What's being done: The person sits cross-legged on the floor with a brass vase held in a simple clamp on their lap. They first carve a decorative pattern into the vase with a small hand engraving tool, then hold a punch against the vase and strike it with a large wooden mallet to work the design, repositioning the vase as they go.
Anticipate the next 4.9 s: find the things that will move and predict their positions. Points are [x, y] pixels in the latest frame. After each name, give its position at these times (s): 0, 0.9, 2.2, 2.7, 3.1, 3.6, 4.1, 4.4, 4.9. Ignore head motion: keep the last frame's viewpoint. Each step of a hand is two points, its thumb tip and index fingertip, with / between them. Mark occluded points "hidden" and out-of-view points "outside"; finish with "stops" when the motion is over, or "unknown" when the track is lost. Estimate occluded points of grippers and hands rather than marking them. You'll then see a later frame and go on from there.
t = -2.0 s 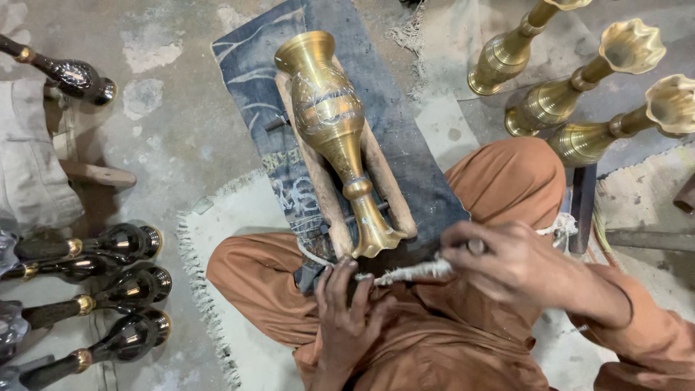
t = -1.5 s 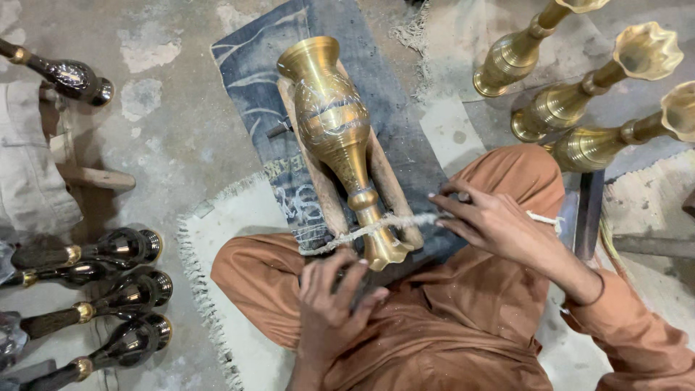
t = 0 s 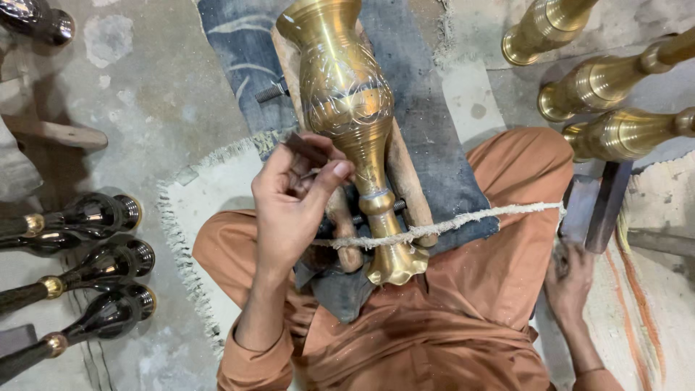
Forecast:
long dark wooden mallet: hidden [651, 298] [358, 183] [418, 111] [506, 155] [465, 129] [423, 139] [378, 127] [344, 113]
small metal engraving punch: [313, 152] [380, 148] hidden [372, 150] [406, 141] [340, 154] hidden hidden hidden
left hand: [341, 164]/[332, 145] [380, 166]/[385, 134] [351, 210]/[354, 198] [363, 166]/[365, 141] [382, 154]/[416, 127] [357, 161]/[343, 145] [346, 168]/[341, 151] [345, 163]/[338, 155] [346, 155]/[335, 147]
right hand: [547, 241]/[562, 220] [580, 326]/[623, 281] [559, 150]/[499, 114] [545, 170]/[562, 103] [515, 211]/[560, 164] [555, 190]/[566, 128] [558, 129]/[530, 59] [530, 106]/[484, 57] [505, 105]/[459, 42]

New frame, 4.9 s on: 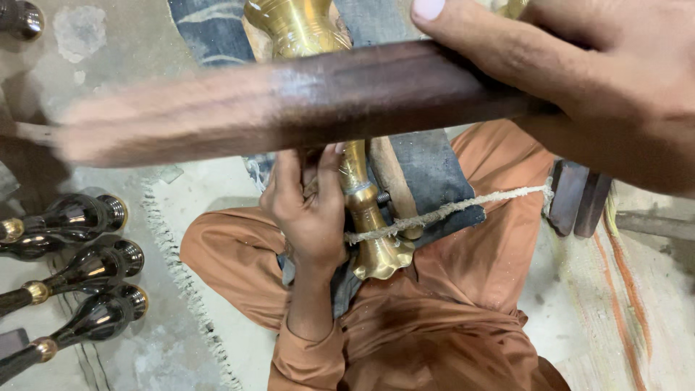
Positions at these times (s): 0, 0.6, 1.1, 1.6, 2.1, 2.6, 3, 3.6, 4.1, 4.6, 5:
long dark wooden mallet: [326, 103] [364, 122] [368, 136] [354, 168] [323, 157] [345, 148] [304, 122] [304, 183] [294, 135] [326, 67] [505, 92]
small metal engraving punch: hidden hidden hidden hidden hidden hidden hidden hidden hidden [321, 143] [369, 118]
left hand: [332, 146]/[321, 139] [327, 159]/[314, 145] [322, 168]/[318, 167] [334, 177]/[312, 162] [326, 180]/[327, 173] [317, 175]/[313, 174] [314, 170]/[296, 167] [329, 172]/[317, 153] [313, 175]/[307, 168] [329, 154]/[322, 146] [358, 141]/[363, 110]
right hand: [490, 90]/[440, 26] [498, 97]/[400, 60] [503, 116]/[393, 83] [501, 130]/[400, 98] [527, 130]/[426, 86] [525, 124]/[453, 64] [528, 119]/[512, 36] [515, 122]/[467, 64] [537, 100]/[524, 53] [526, 129]/[498, 52] [472, 160]/[508, 94]

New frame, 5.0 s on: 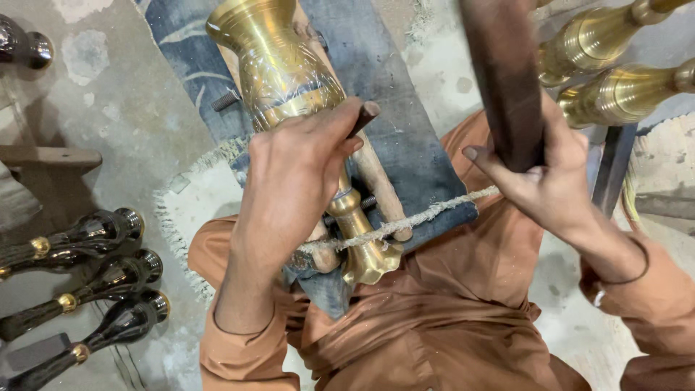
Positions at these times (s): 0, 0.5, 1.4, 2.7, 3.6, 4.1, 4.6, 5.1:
long dark wooden mallet: [506, 76] [391, 73] [464, 56] [490, 124] [593, 106] [539, 91] [517, 59] [473, 55]
small metal engraving punch: [361, 117] [342, 119] [335, 133] [390, 144] [318, 127] [354, 120] [365, 116] [383, 104]
left hand: [352, 141]/[353, 110] [342, 135]/[328, 101] [341, 149]/[328, 114] [367, 160]/[382, 144] [341, 145]/[327, 103] [368, 138]/[355, 97] [374, 135]/[363, 112] [388, 127]/[383, 91]
right hand: [476, 149]/[508, 78] [499, 113]/[499, 29] [495, 123]/[518, 35] [463, 194]/[500, 145] [536, 213]/[561, 173] [553, 183]/[600, 124] [612, 135]/[628, 78] [572, 124]/[590, 32]

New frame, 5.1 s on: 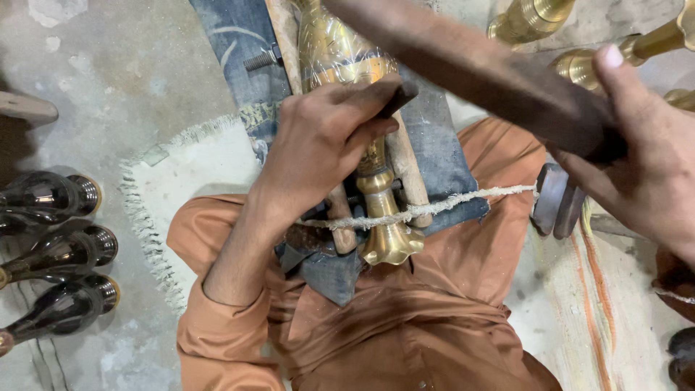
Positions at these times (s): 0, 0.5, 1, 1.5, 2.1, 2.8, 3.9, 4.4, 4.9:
long dark wooden mallet: [478, 71] [483, 82] [652, 71] [472, 88] [509, 129] [487, 136] [478, 119] [423, 87] [346, 52]
small metal engraving punch: [395, 101] [398, 104] [393, 111] [402, 109] [413, 131] [406, 138] hidden hidden [342, 116]
left hand: [396, 124]/[398, 88] [394, 130]/[405, 91] [392, 134]/[398, 90] [398, 134]/[410, 93] [407, 143]/[440, 121] [399, 149]/[418, 127] [391, 139]/[407, 112] [377, 132]/[378, 104] [369, 128]/[355, 118]
right hand: [552, 146]/[585, 65] [537, 145]/[560, 64] [564, 145]/[646, 76] [549, 153]/[607, 66] [528, 178]/[590, 128] [535, 179]/[565, 136] [593, 160]/[623, 132] [545, 100]/[552, 25] [540, 71]/[475, 24]

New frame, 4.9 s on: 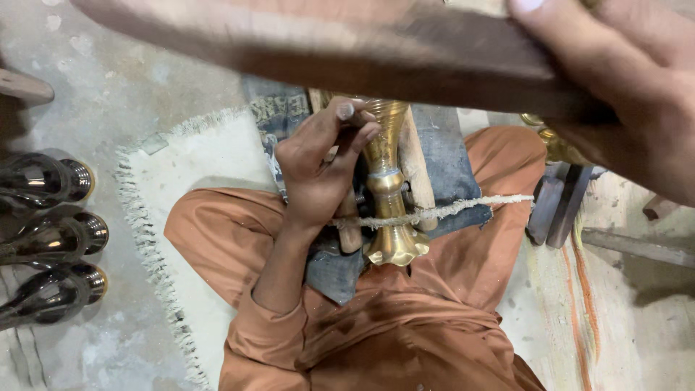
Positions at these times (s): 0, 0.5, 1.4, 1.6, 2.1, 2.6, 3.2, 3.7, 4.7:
long dark wooden mallet: [358, 52] [389, 73] [479, 73] [518, 43] [369, 62] [377, 92] [378, 99] [369, 111] [470, 103]
small metal engraving punch: [347, 116] [343, 122] [369, 115] [372, 116] [333, 123] [325, 151] [323, 158] [317, 163] [338, 126]
left hand: [374, 130]/[361, 119] [364, 125]/[357, 108] [372, 134]/[372, 98] [378, 136]/[381, 95] [359, 132]/[344, 112] [350, 134]/[337, 126] [351, 138]/[341, 137] [339, 146]/[328, 132] [355, 136]/[338, 97]
right hand: [548, 85]/[490, 33] [527, 71]/outside [590, 98]/[588, 45] [586, 108]/[593, 46] [533, 79]/[464, 28] [483, 71]/[388, 11] [508, 85]/[425, 39] [515, 93]/[430, 42] [567, 149]/[601, 75]

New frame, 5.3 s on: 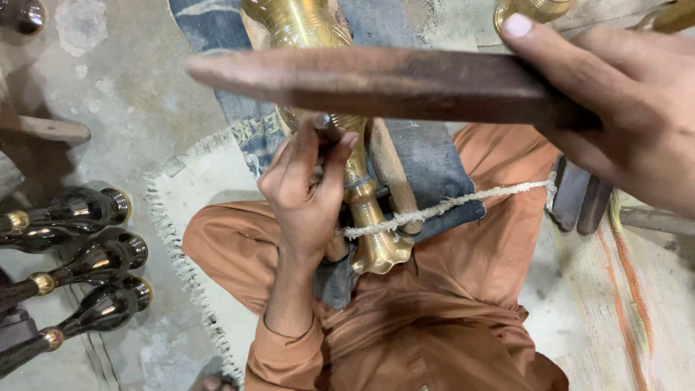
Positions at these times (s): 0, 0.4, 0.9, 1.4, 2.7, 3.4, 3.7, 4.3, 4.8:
long dark wooden mallet: [396, 84] [422, 86] [412, 98] [458, 75] [455, 128] [461, 125] [437, 150] [401, 186] [374, 213]
small metal engraving punch: [327, 127] [340, 127] [351, 129] [379, 122] [392, 139] [298, 154] [310, 166] [322, 158] [323, 170]
left hand: [347, 137]/[323, 115] [356, 139]/[337, 107] [360, 137]/[345, 107] [374, 146]/[376, 113] [374, 153]/[395, 115] [328, 152]/[295, 136] [331, 155]/[307, 139] [354, 156]/[329, 139] [360, 165]/[343, 147]
right hand: [542, 113]/[509, 31] [555, 114]/[529, 4] [529, 121]/[521, 39] [508, 151]/[537, 73] [510, 168]/[563, 108] [513, 178]/[536, 127] [535, 176]/[528, 132] [533, 161]/[482, 156] [533, 159]/[490, 131]

